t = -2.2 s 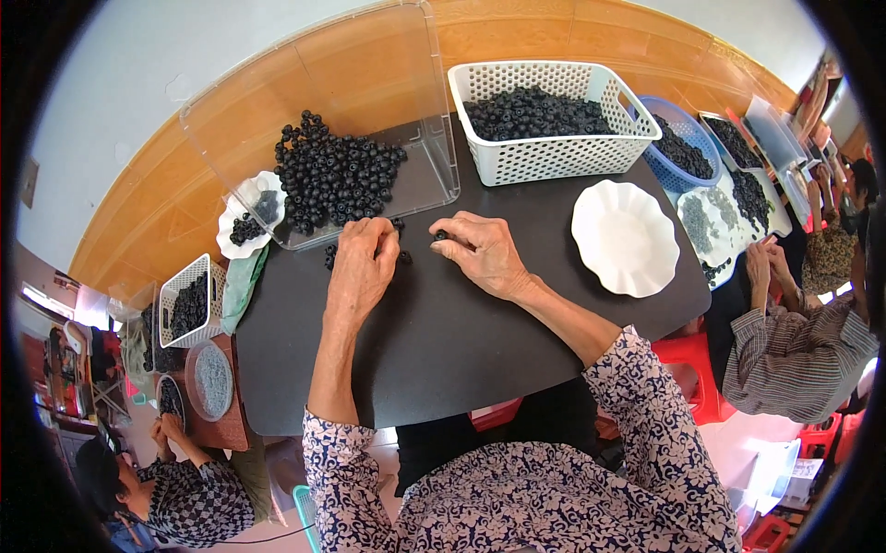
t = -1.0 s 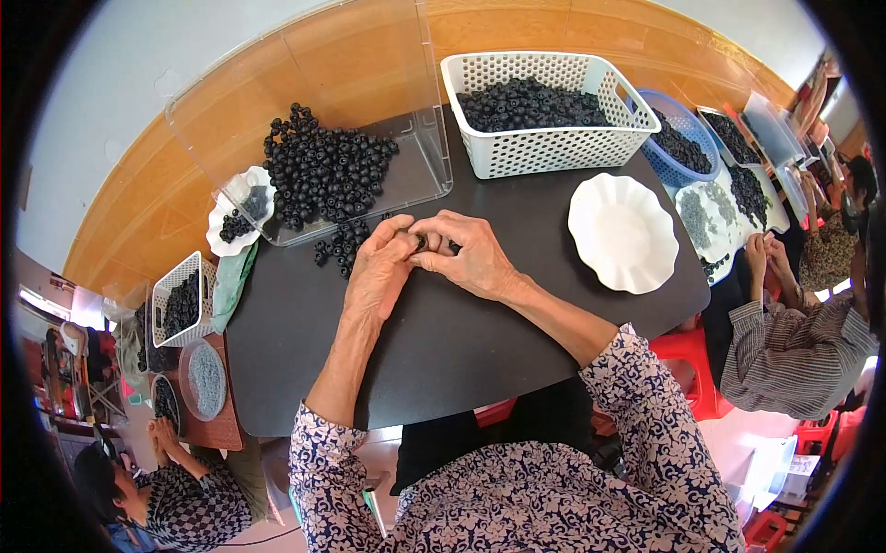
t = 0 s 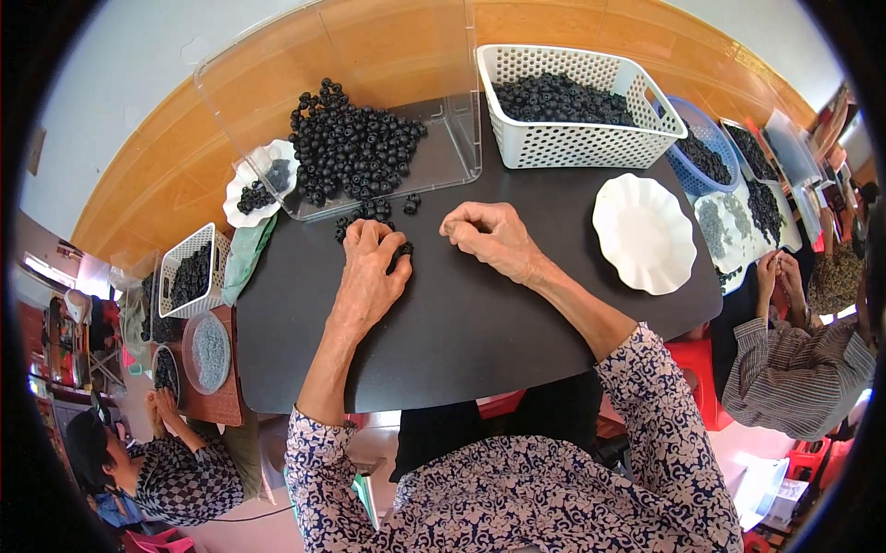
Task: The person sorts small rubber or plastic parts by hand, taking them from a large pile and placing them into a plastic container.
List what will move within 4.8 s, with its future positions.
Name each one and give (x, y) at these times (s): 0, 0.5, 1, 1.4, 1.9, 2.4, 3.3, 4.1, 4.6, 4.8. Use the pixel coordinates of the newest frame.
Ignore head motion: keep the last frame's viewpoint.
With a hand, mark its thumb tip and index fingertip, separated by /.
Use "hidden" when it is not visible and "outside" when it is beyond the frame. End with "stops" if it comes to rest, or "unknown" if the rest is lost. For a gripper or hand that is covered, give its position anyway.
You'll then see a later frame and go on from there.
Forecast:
handful of small black parts: (478, 227) (468, 240) (461, 245) (475, 223) (475, 235) stops
left hand: (404, 262)/(400, 242) (433, 240)/(441, 237) (432, 235)/(434, 221) (373, 249)/(371, 243) (411, 253)/(407, 245) (440, 234)/(434, 220) (373, 252)/(371, 234) (403, 250)/(397, 231) (430, 246)/(435, 244) (426, 244)/(436, 242)
right hand: (450, 230)/(446, 234) (443, 251)/(434, 225) (440, 254)/(431, 229) (446, 226)/(439, 229) (445, 237)/(449, 249) (440, 259)/(434, 234) (443, 246)/(443, 242) stops

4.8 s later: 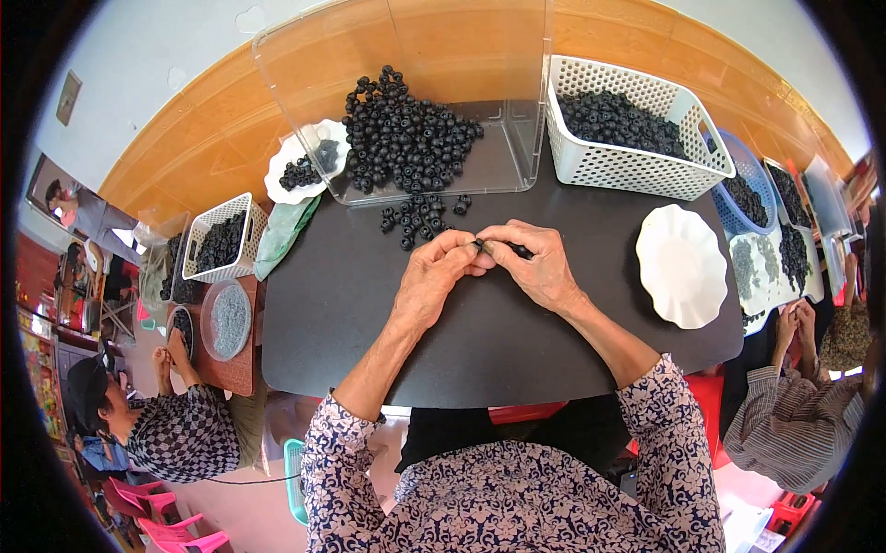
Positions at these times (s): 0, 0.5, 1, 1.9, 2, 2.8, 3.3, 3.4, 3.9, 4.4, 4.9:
handful of small black parts: (519, 250) (504, 263) (504, 261) (507, 258) (507, 260) (528, 232) (523, 242) (524, 240) (515, 253) (515, 252) (531, 239)
left hand: (472, 247)/(482, 247) (480, 253)/(487, 259) (437, 251)/(438, 236) (476, 242)/(473, 226) (476, 243)/(474, 228) (472, 231)/(476, 219) (477, 234)/(485, 231) (482, 237)/(489, 234) (478, 235)/(482, 246) (484, 229)/(495, 231) (471, 211)/(475, 194)
right hand: (491, 247)/(483, 234) (486, 268)/(482, 240) (483, 262)/(482, 251) (480, 266)/(473, 242) (480, 266)/(473, 243) (503, 231)/(492, 224) (495, 242)/(494, 238) (495, 242)/(495, 242) (484, 263)/(478, 237) (485, 256)/(485, 238) (520, 205)/(509, 210)

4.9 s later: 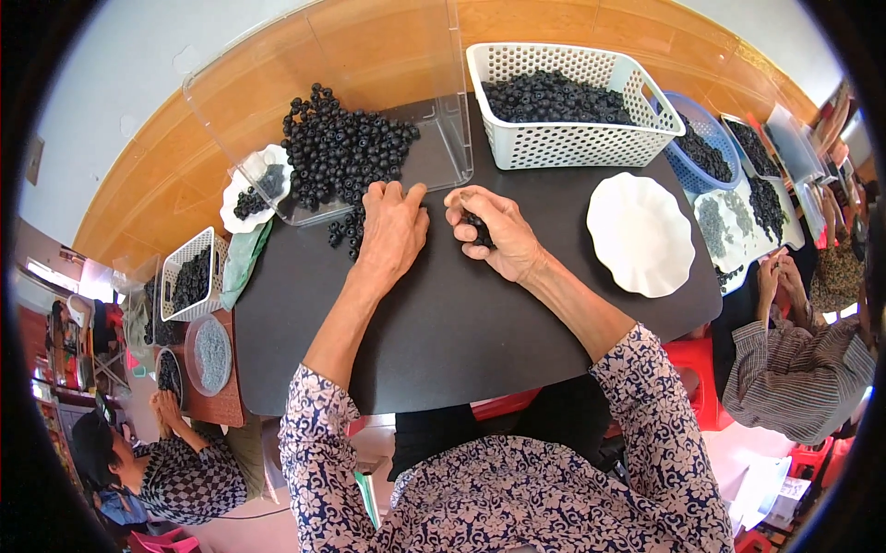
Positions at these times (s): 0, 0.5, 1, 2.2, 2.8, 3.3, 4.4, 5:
handful of small black parts: hidden hidden hidden hidden hidden hidden (435, 242) (455, 251)
left hand: (418, 211)/(419, 193) (424, 224)/(430, 214) (427, 227)/(433, 225) (427, 224)/(444, 216) (440, 226)/(457, 223) (378, 251)/(366, 236) (386, 253)/(380, 244) (407, 253)/(412, 244)
right hand: (461, 198)/(452, 205) (441, 238)/(436, 220) (440, 238)/(437, 229) (436, 250)/(428, 239) (571, 68)/(579, 51) (447, 218)/(441, 224) (430, 253)/(424, 234) (425, 260)/(413, 238)

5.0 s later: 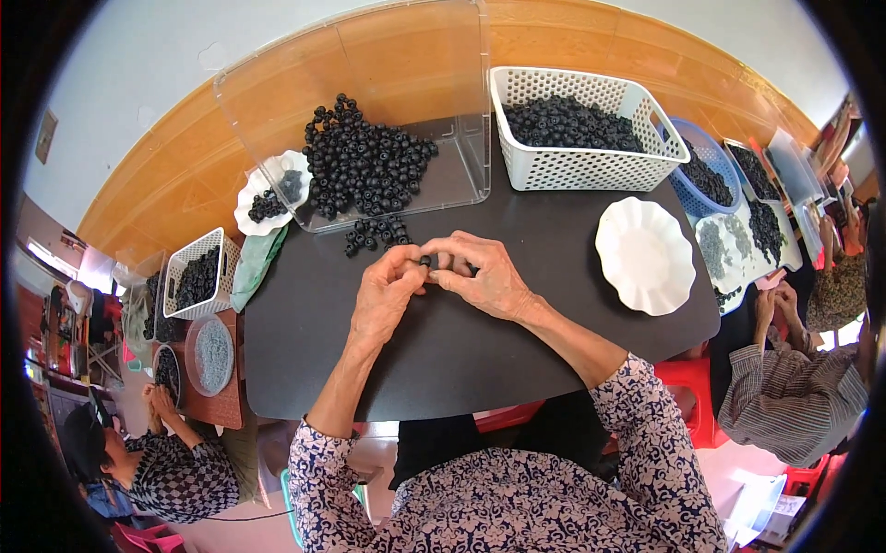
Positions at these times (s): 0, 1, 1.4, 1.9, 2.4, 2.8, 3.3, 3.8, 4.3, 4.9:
handful of small black parts: (468, 267) (469, 265) (472, 266) (455, 280) (471, 259) (474, 272) (457, 280) (459, 262) (463, 268) (469, 276)
left hand: (421, 267)/(426, 258) (399, 353)/(388, 327) (364, 296)/(351, 269) (410, 280)/(418, 276) (483, 333)/(472, 309) (418, 265)/(427, 266) (428, 268)/(436, 281) (403, 245)/(401, 233) (436, 268)/(432, 247) (446, 271)/(441, 250)
right hand: (439, 275)/(429, 253) (441, 263)/(439, 260) (446, 263)/(443, 262) (434, 290)/(423, 263) (444, 252)/(441, 251) (444, 274)/(431, 256) (433, 285)/(424, 262) (440, 269)/(436, 262) (443, 247)/(438, 270) (454, 243)/(439, 277)

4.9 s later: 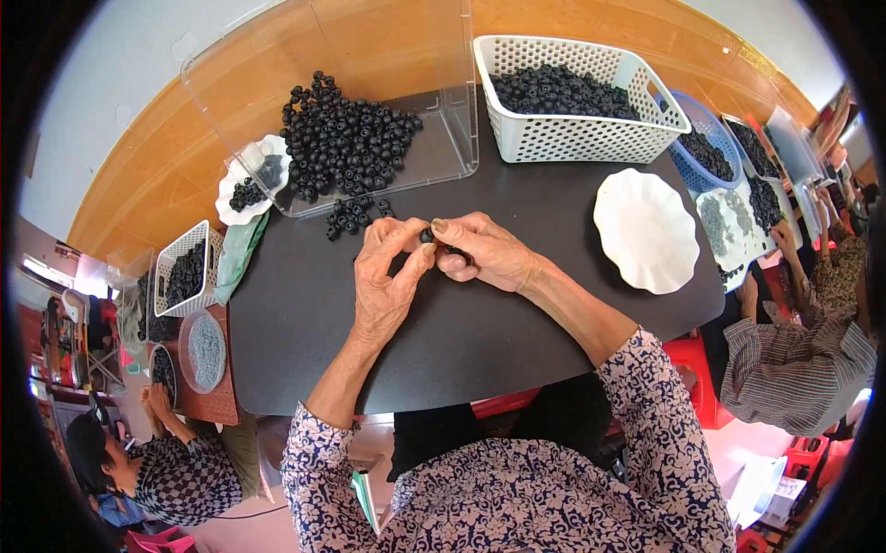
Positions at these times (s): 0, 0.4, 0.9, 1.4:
left hand: (432, 250)/(426, 227) (436, 253)/(431, 225) (357, 247)/(348, 242) (405, 232)/(404, 215)
right hand: (439, 220)/(424, 257) (443, 223)/(428, 251) (442, 217)/(432, 230) (419, 261)/(411, 233)

